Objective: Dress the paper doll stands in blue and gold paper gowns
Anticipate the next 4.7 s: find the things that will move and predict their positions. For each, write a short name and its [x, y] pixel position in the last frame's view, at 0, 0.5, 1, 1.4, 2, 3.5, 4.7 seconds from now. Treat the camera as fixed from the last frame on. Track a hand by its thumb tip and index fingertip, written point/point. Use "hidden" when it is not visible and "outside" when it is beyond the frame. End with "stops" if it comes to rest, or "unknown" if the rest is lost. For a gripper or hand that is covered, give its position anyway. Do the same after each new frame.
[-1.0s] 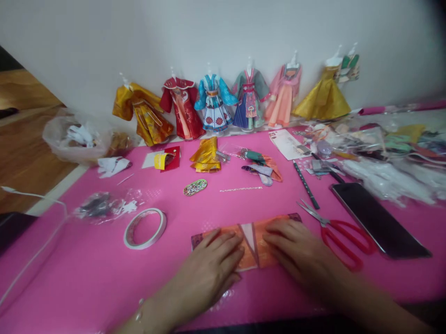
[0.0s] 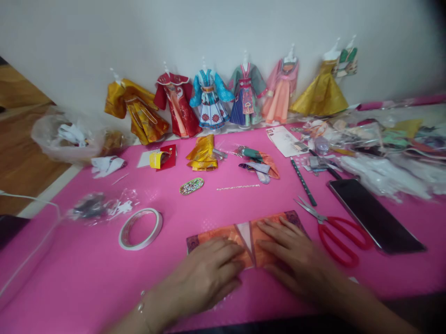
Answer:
orange doll gown with purple cuffs: [246, 243] [246, 243] [246, 242] [246, 245] [249, 247] [250, 247] [242, 252]
left hand: [241, 281]/[246, 268] [241, 265]/[240, 274] [241, 264]/[240, 275] [239, 272]/[239, 282] [254, 277]/[260, 238] [253, 294]/[260, 254] [207, 258]/[214, 238]
right hand: [271, 260]/[258, 246] [272, 253]/[268, 259] [272, 254]/[264, 258] [272, 257]/[265, 262] [272, 262]/[267, 268] [265, 258]/[251, 231] [264, 269]/[249, 233]

